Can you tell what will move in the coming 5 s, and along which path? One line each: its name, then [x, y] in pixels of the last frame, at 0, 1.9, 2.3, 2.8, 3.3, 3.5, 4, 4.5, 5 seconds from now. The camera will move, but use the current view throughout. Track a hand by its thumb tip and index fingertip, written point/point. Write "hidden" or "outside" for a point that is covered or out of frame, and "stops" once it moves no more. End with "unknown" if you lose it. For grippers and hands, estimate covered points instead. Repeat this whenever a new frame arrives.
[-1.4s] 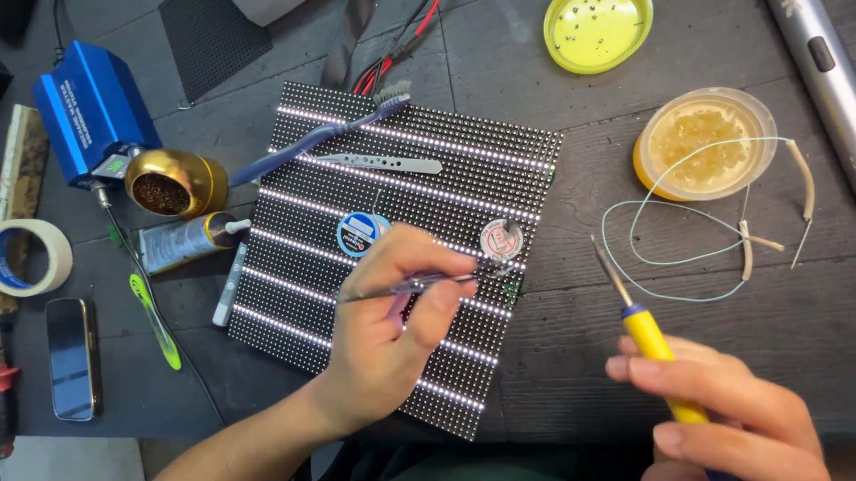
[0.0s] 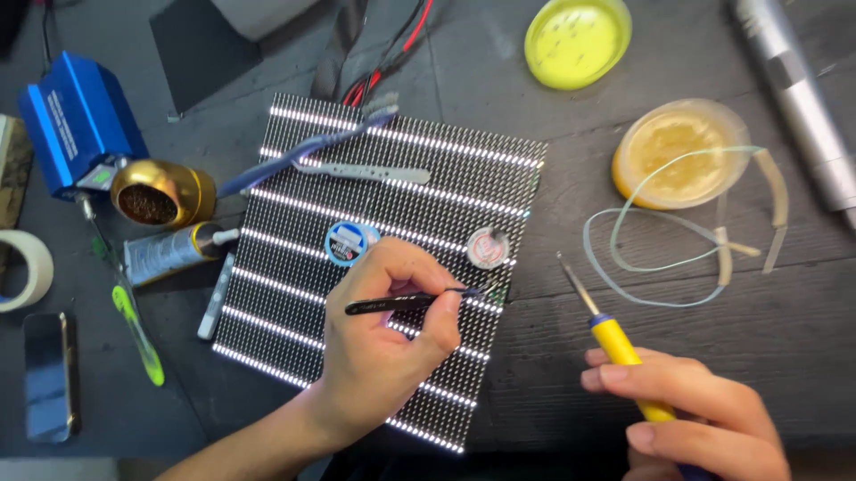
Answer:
black tweezers: [412, 301] hidden [434, 403] [408, 284] [417, 278] [421, 276] [422, 274] [440, 285] [476, 301]
yellow and blue soldering iron: [619, 350] outside [698, 391] [609, 336] [612, 354] [618, 361] [616, 369] [605, 392] [587, 411]
right hand: [637, 458]/[633, 434] outside outside/[696, 452] [635, 452]/[619, 435] [615, 429]/[574, 389] [615, 440]/[578, 396] [608, 452]/[578, 402] [599, 464]/[573, 417] [594, 475]/[565, 438]

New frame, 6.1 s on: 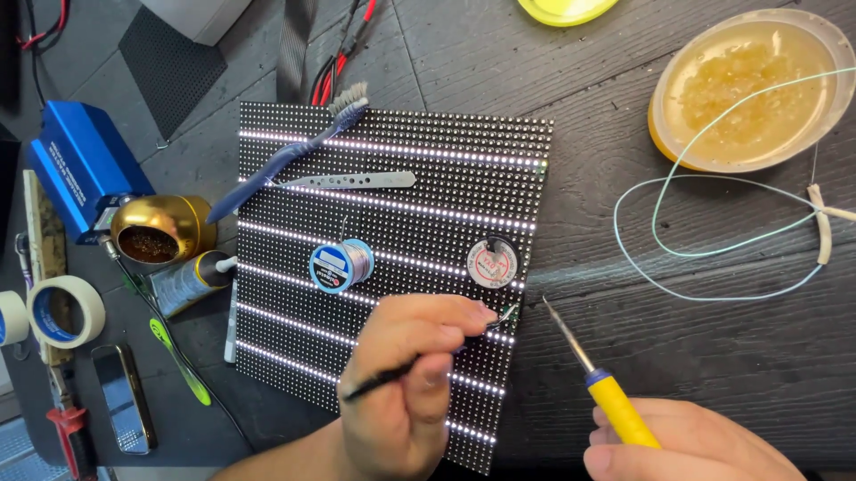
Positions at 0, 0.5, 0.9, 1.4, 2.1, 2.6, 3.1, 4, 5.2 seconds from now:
black tweezers: [417, 361] [437, 395] [462, 378] [475, 355] [480, 356] [484, 354] [486, 354] [486, 355] [479, 360]
yellow and blue soldering iron: [623, 414] [612, 424] [613, 428] [606, 436] [606, 437] [604, 436] stops
left hand: [427, 362]/[454, 333] [453, 393]/[476, 354] [473, 392]/[485, 360] [484, 388]/[492, 357] [486, 378]/[497, 359] [492, 384]/[500, 359] [496, 394]/[503, 361] [500, 392]/[507, 359] [493, 403]/[502, 365]
right hand: outside/[599, 455] outside/[590, 461] [574, 467]/[613, 474] [589, 474]/outside outside outside/[579, 477] outside/[575, 470] outside/[571, 468] [578, 475]/[576, 474]

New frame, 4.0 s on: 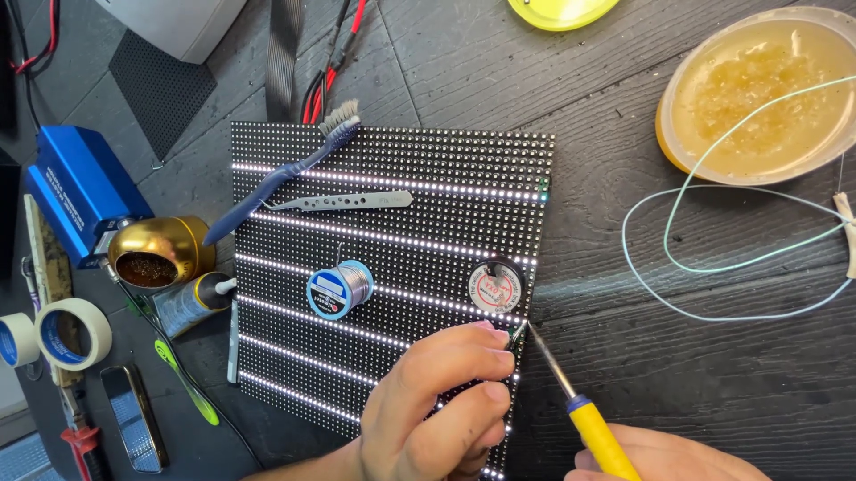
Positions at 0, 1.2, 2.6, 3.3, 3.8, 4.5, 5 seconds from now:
right hand: outside/[576, 476] outside [727, 303]/[714, 307] [641, 471]/[624, 471] outside/[567, 476] [566, 475]/[567, 475] unknown

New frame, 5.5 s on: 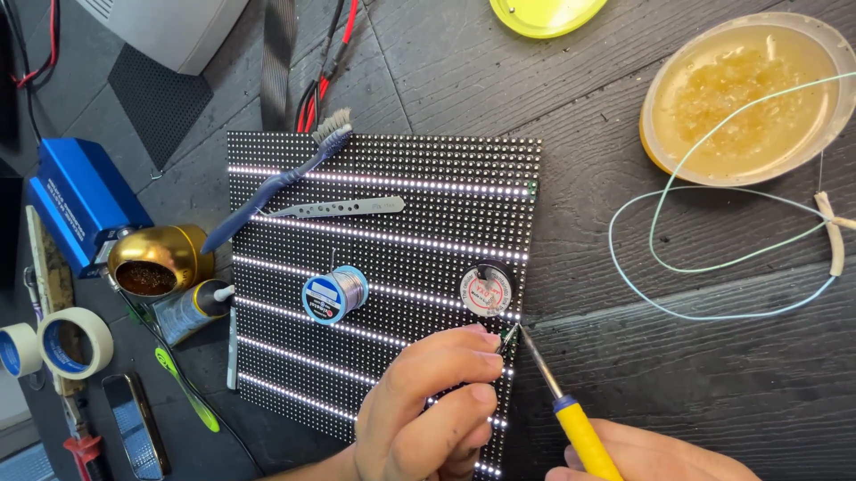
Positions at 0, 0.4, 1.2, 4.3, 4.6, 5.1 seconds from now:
black tweezers: [459, 386] [464, 390] [463, 392] [433, 364] [436, 368] [433, 372]
left hand: [472, 431]/[476, 393] [478, 439]/[483, 396] [474, 435]/[481, 400] [472, 355]/[450, 356] [476, 360]/[455, 360] [478, 361]/[458, 366]
right hand: [558, 466]/[534, 457] [551, 479]/[544, 456] outside/[535, 453] unknown

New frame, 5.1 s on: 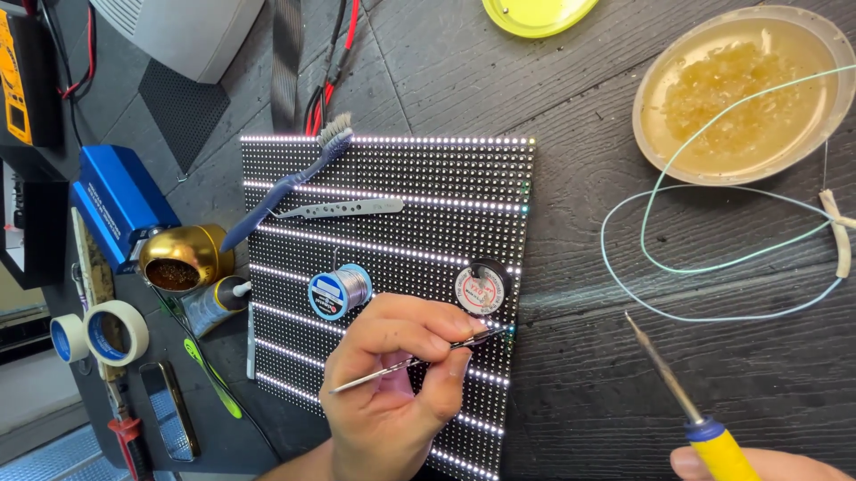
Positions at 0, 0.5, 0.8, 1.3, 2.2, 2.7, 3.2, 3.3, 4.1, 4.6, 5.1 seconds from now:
black tweezers: [417, 359] [425, 370] outside [465, 413] [492, 387] [482, 387] [482, 388] [488, 391] [505, 401] outside [348, 462]
yellow and blue soldering iron: hidden [720, 440] [729, 375] [773, 374] [822, 424] [814, 425] [809, 422] [809, 423] [814, 417] [727, 379] outside
left hand: [463, 350]/[441, 353] [462, 364]/[441, 366] outside [489, 431]/[461, 439] [509, 378]/[478, 406] [508, 387]/[481, 401] [510, 397]/[498, 388] [522, 415]/[506, 390] [534, 407]/[515, 402] outside outside

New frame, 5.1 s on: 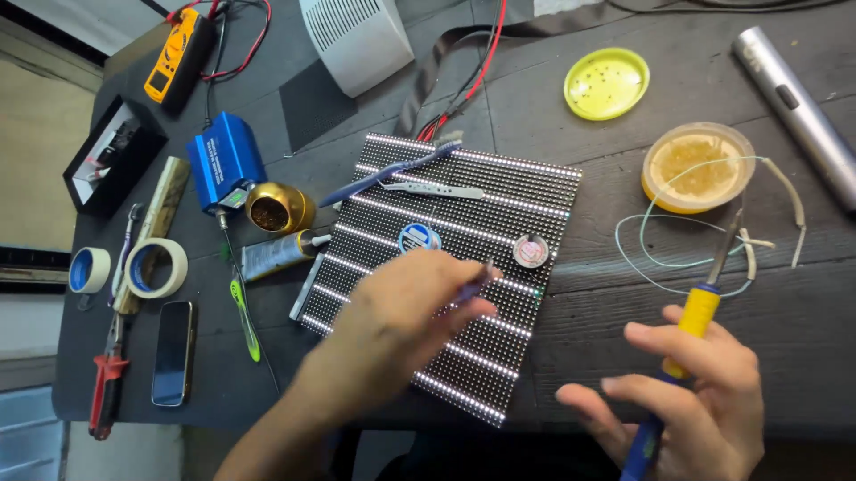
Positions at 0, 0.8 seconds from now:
black tweezers: [468, 287] [489, 267]
yellow and blue soldering iron: [693, 322] [537, 371]
silver perforated tweezers: [435, 190] [435, 170]
left hand: [490, 315]/[487, 276] [438, 173]/[466, 149]
right hand: [566, 390]/[612, 390] [492, 401]/[511, 375]

